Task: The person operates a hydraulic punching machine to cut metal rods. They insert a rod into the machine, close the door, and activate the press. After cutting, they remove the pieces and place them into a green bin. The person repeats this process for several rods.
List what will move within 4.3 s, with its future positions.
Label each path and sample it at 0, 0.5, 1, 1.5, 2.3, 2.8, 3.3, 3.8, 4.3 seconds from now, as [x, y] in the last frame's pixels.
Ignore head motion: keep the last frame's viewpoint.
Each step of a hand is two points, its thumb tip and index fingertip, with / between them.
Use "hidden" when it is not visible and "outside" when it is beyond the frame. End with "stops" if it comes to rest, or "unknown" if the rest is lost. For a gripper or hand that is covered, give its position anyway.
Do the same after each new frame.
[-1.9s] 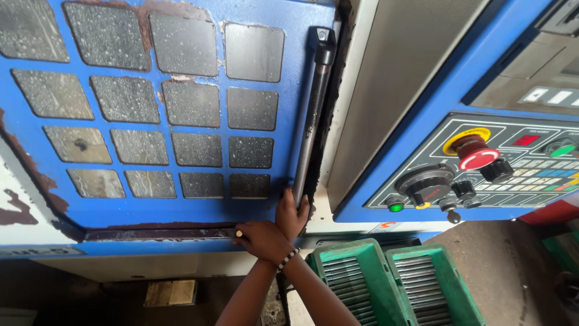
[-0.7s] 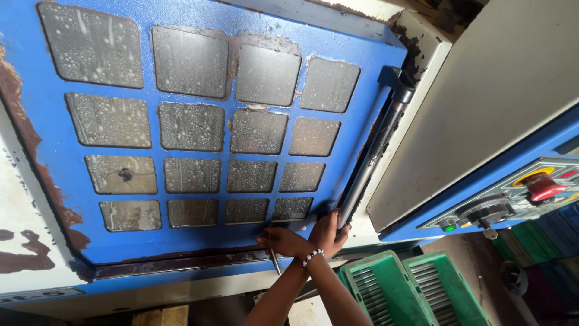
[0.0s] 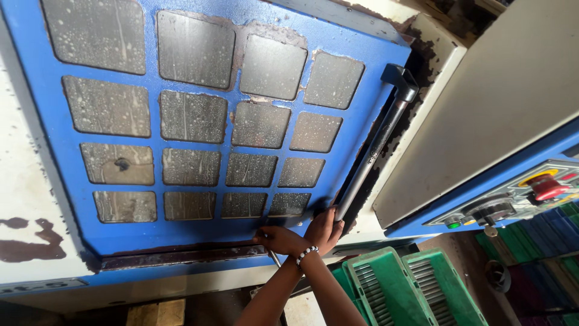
blue sliding machine door: [222, 145] [208, 144] [197, 145] [196, 144] [194, 146] [190, 143] [197, 146] stops
steel rod: [272, 254] [238, 247] [231, 252] [227, 260] [225, 267] [221, 267] [252, 208] [230, 244] [263, 226]
left hand: [346, 220]/[341, 203] [324, 219]/[318, 205] [314, 218]/[309, 209] [315, 216]/[308, 207] [309, 216]/[302, 204] [310, 215]/[301, 202] outside/[336, 312] outside/[317, 317] [183, 268]/[181, 246]
right hand: [250, 239]/[257, 241] [236, 256]/[238, 247] [229, 263]/[223, 250] [232, 268]/[222, 258] [231, 274]/[224, 264] [229, 274]/[223, 265] [245, 217]/[241, 208] [231, 258]/[225, 248] [259, 238]/[255, 230]

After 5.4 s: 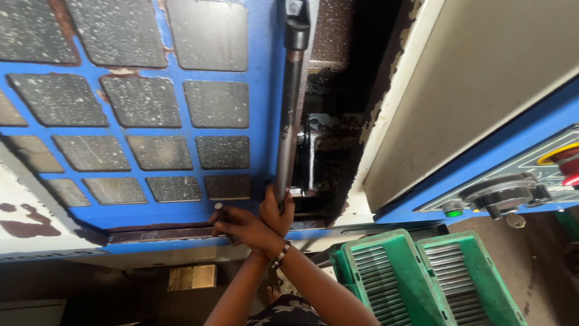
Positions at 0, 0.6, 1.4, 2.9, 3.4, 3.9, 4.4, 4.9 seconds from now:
blue sliding machine door: [149, 131] [141, 131] [152, 132] [166, 126] [189, 128] [198, 126] [171, 124] [158, 121]
steel rod: [222, 215] [211, 223] [212, 216] [239, 206] [225, 202] [219, 205] [228, 200] [237, 201]
left hand: [289, 192]/[284, 188] [283, 191]/[276, 187] [291, 193]/[286, 191] [300, 202]/[295, 198] [286, 201]/[281, 197] [280, 191]/[275, 188] [293, 183]/[283, 176] [295, 180]/[280, 173]
right hand: [218, 224]/[214, 221] [211, 233]/[204, 228] [211, 227]/[207, 219] [233, 199]/[229, 198] [218, 208]/[213, 206] [206, 207]/[201, 206] [214, 203]/[210, 198] [224, 207]/[220, 203]

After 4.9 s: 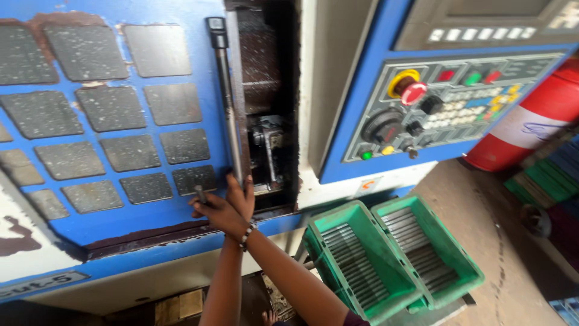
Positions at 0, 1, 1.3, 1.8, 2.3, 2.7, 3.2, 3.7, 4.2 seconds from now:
blue sliding machine door: [122, 134] [116, 142] [116, 141] [117, 138] [119, 137] [120, 136] [135, 136] [154, 135] [165, 136]
steel rod: [202, 197] [193, 214] [193, 218] [198, 216] [199, 218] [198, 218] [197, 215] [197, 205] [203, 199]
left hand: [250, 169]/[236, 166] [245, 185]/[236, 178] [244, 185]/[237, 179] [244, 183]/[239, 177] [245, 182]/[239, 177] [246, 183]/[240, 176] [257, 182]/[249, 177] [265, 183]/[256, 180] [267, 183]/[259, 180]
right hand: [190, 202]/[187, 201] [185, 215]/[182, 222] [184, 225]/[188, 230] [185, 219]/[193, 224] [186, 222]/[193, 227] [186, 222]/[193, 227] [185, 216]/[191, 221] [189, 198]/[194, 210] [197, 189]/[198, 202]

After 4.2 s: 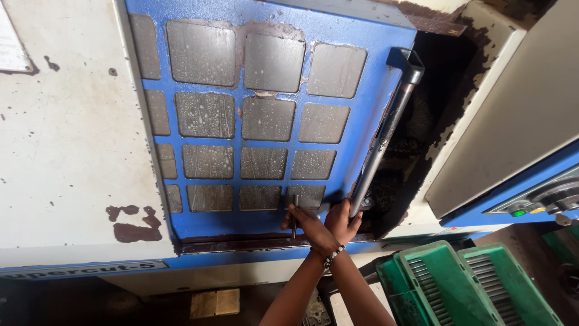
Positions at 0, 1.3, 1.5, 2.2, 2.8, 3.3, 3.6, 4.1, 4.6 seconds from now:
blue sliding machine door: [265, 143] [245, 141] [245, 145] [213, 145] [173, 156] [164, 155] [162, 151] [144, 164] [118, 175]
steel rod: [295, 216] [238, 232] [246, 232] [231, 244] [292, 207] [252, 171] [258, 174] [243, 176] [245, 160]
steel rod: hidden hidden hidden hidden hidden [245, 158] [261, 162] [247, 167] [237, 194]
left hand: [363, 211]/[353, 205] [323, 215]/[315, 211] [322, 215]/[315, 210] [300, 219]/[295, 210] [219, 218]/[216, 218] [204, 228]/[204, 223] [202, 232]/[201, 226] [196, 239]/[194, 234] [190, 243]/[187, 240]
right hand: [292, 205]/[288, 217] [236, 235]/[237, 243] [242, 233]/[243, 241] [228, 230]/[220, 247] [277, 184]/[281, 200] [253, 150]/[247, 151] [283, 159]/[261, 162] [246, 156]/[244, 162] [228, 159]/[231, 171]

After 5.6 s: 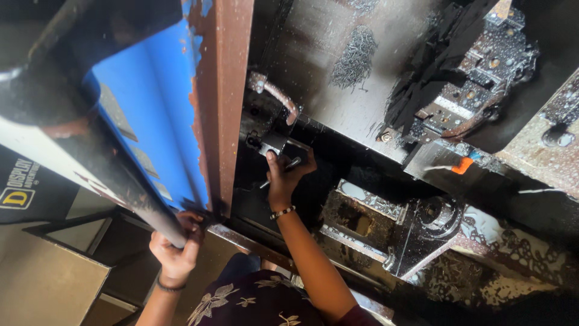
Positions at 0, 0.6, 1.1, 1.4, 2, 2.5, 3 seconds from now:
blue sliding machine door: [158, 122] [180, 127] [189, 133] [191, 136] [227, 168] [259, 197] [322, 176]
steel rod: [281, 173] [285, 173] [293, 177] [321, 244] outside outside outside
left hand: [195, 229]/[192, 229] [198, 231]/[195, 231] [201, 214]/[198, 210] [205, 200]/[202, 197] unknown
right hand: [270, 155]/[308, 149] [273, 157]/[310, 149] [282, 161]/[307, 150] [324, 232]/[317, 219] outside outside outside

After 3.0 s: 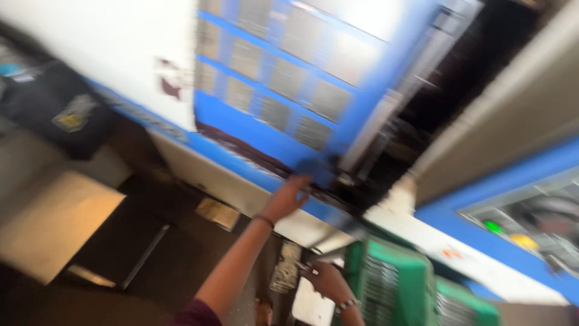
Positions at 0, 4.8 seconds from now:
steel rod: [306, 268] outside
right hand: [302, 272]/[307, 269] outside

